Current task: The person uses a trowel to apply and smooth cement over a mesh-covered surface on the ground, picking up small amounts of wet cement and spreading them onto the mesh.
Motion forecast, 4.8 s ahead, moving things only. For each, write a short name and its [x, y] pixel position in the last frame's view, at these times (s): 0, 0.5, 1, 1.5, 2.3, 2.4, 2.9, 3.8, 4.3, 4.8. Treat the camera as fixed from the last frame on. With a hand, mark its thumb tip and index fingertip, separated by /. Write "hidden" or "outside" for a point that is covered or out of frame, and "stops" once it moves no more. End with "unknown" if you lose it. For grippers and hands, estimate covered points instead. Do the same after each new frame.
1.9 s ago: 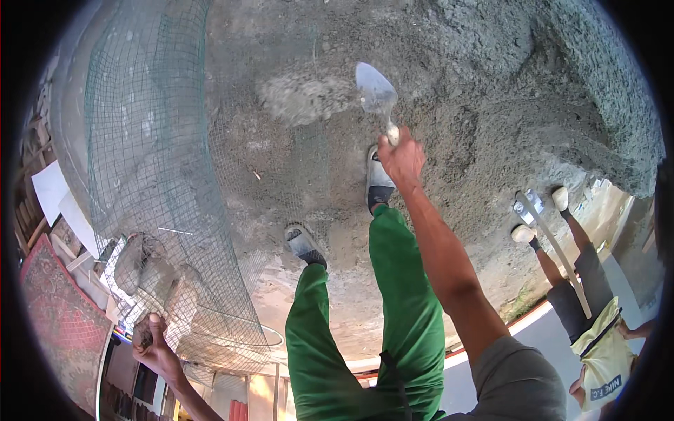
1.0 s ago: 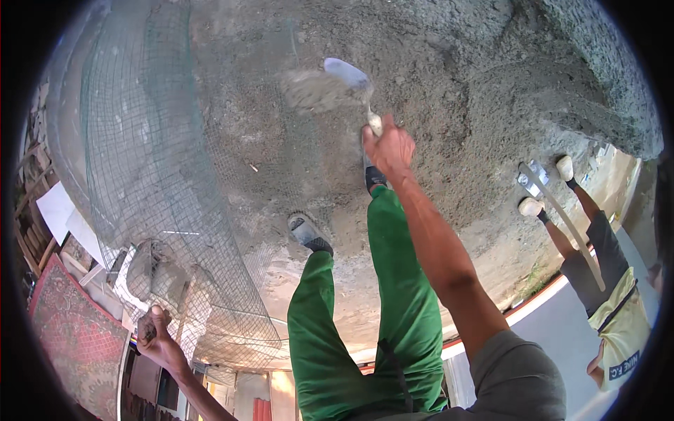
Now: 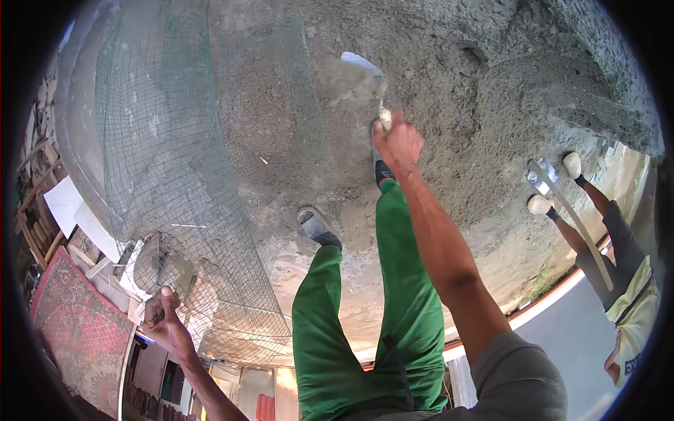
metal trowel with pale handle: [372, 75] [431, 66] [346, 64] [356, 111] [338, 119] [361, 139] [349, 128] [331, 144] [344, 140] outside
green wire mesh sheet: [179, 163] [184, 147] [180, 181] [186, 222] [167, 260] [169, 265] [162, 275] [153, 289] [123, 311] [45, 246]
left hand: [163, 289]/[170, 295] [166, 283]/[174, 291] [163, 288]/[167, 292] [150, 284]/[151, 286] [122, 332]/[125, 330] [134, 330]/[134, 324] [129, 343]/[133, 340] [132, 352]/[135, 349] [101, 364]/[106, 364] unknown
right hand: [380, 126]/[396, 124] [425, 78]/[435, 83] [367, 111]/[381, 107] [334, 142]/[339, 148] [342, 181]/[354, 181] [346, 197]/[358, 195] [347, 195]/[359, 192] [323, 215]/[339, 213] [320, 224]/[341, 214] [377, 69]/[393, 76]

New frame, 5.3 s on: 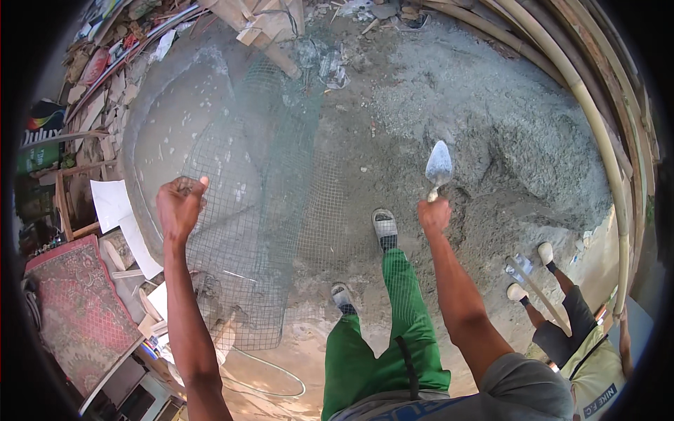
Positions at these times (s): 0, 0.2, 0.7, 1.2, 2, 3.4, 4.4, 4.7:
metal trowel with pale handle: [439, 169] [446, 176] [437, 243] [482, 365] [535, 328] [436, 365] stops
green wire mesh sheet: [263, 200] [260, 210] [197, 330] [196, 388] [286, 410] [275, 404] [254, 408] [257, 405]
left hand: [204, 177]/[198, 196] [189, 198]/[184, 216] [134, 359]/[140, 361] [176, 415]/[174, 407] outside outside outside outside
right hand: [425, 203]/[431, 204] [429, 213]/[435, 213] [409, 281]/[421, 274] [458, 370]/[455, 372] [520, 340]/[518, 340] [426, 374]/[430, 373] stops

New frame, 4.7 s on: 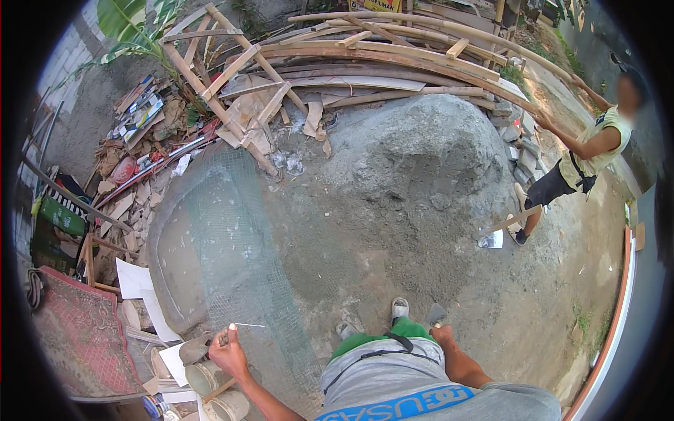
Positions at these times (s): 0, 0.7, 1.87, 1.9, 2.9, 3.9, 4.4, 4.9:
metal trowel with pale handle: [437, 316] [435, 309] [440, 310] [439, 308] [373, 292] [409, 259] [405, 245] [345, 260]
green wire mesh sheet: [242, 268] [247, 269] [246, 273] [241, 275] [215, 297] [284, 261] [273, 265] [280, 273]
left hand: [231, 328]/[229, 332] [233, 326]/[230, 331] [226, 328]/[224, 333] [224, 328]/[222, 332] [187, 333]/[186, 333] [254, 270]/[243, 279] [251, 289]/[247, 295] [265, 293]/[262, 297]
right hand: [431, 331]/[437, 334] [431, 327]/[434, 329] [433, 328]/[437, 332] [433, 327]/[438, 330] [368, 313]/[372, 314] [412, 263]/[418, 263] [401, 251]/[407, 251] [348, 268]/[355, 265]

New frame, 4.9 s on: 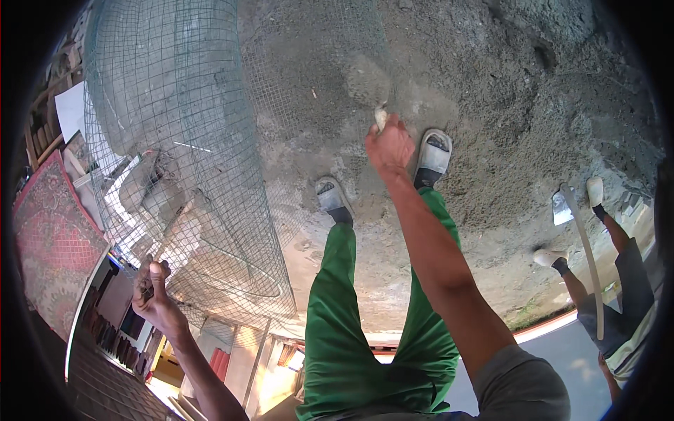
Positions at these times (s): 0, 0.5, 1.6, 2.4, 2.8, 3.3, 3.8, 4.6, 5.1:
metal trowel with pale handle: [375, 100] [466, 142] [448, 74] [503, 115] [444, 73] [508, 146] [503, 132] [461, 111] [477, 69]
green wire mesh sheet: [195, 147] [207, 101] [216, 121] [217, 99] [222, 103] [246, 79] [211, 88] [197, 78] [193, 79]
left hand: [152, 265]/[152, 259] [151, 258]/[147, 250] [179, 243]/[173, 235] [180, 256]/[171, 247] [180, 260]/[175, 251] [153, 251]/[148, 246] [155, 252]/[151, 242] [124, 222]/[124, 217] [105, 227]/[110, 224]
right hand: [375, 126]/[391, 122] [463, 168]/[470, 172] [431, 113]/[443, 119] [494, 116]/[498, 124] [429, 115]/[443, 118] [501, 145]/[500, 157] [494, 139]/[497, 145] [461, 128]/[465, 136] [468, 72]/[477, 79]

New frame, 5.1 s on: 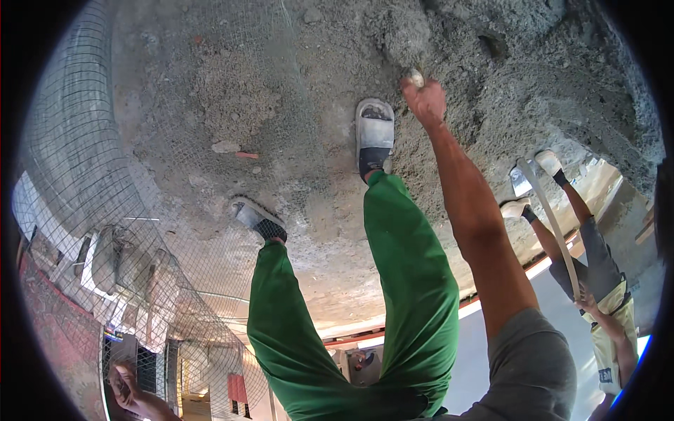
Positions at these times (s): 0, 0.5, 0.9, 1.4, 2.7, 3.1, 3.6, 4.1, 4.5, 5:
metal trowel with pale handle: [414, 73] [384, 75] [427, 68] [357, 74] [379, 81] [425, 50] [351, 74] [480, 38] [450, 70] [410, 122]
green wire mesh sheet: [111, 184] [103, 184] [115, 174] [105, 201] [114, 178] [121, 171] [106, 187] [114, 162] [105, 200] [105, 183]
left hand: [113, 366]/[113, 356] [124, 356]/[121, 346] [123, 367]/[123, 367] [132, 361]/[132, 352] [138, 362]/[133, 350] [137, 372]/[128, 352] [134, 354]/[134, 346] [136, 355]/[135, 345] [139, 358]/[140, 351] [144, 365]/[140, 354]
right hand: [404, 80]/[415, 83] [377, 117]/[389, 120] [415, 77]/[426, 85] [365, 116]/[383, 111] [377, 111]/[388, 111] [414, 55]/[429, 58] [356, 122]/[371, 122] [470, 44]/[478, 56] [437, 84]/[448, 92] [401, 149]/[409, 151]

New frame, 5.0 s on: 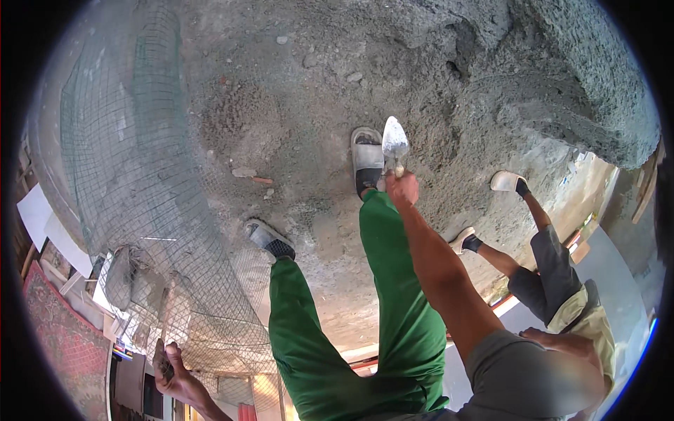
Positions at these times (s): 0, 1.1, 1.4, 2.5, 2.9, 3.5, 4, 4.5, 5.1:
metal trowel with pale handle: [395, 145] [334, 104] [336, 126] [313, 103] [304, 107] [367, 121] [389, 84] outside [507, 14]
green wire mesh sheet: [147, 189] [152, 235] [152, 243] [141, 278] [131, 289] [130, 301] [96, 300] hidden hidden
left hand: [167, 346]/[163, 340] [162, 345]/[157, 340] [158, 354]/[152, 347] [132, 371]/[129, 364] [129, 382]/[126, 375] [130, 388]/[127, 379] [92, 398]/[89, 390] unknown
right hand: [389, 168]/[397, 170] [329, 152]/[342, 146] [323, 155]/[331, 151] [303, 167]/[315, 169] [294, 173]/[307, 173] [335, 189]/[347, 189] [352, 154]/[370, 154] outside [495, 79]/[495, 79]

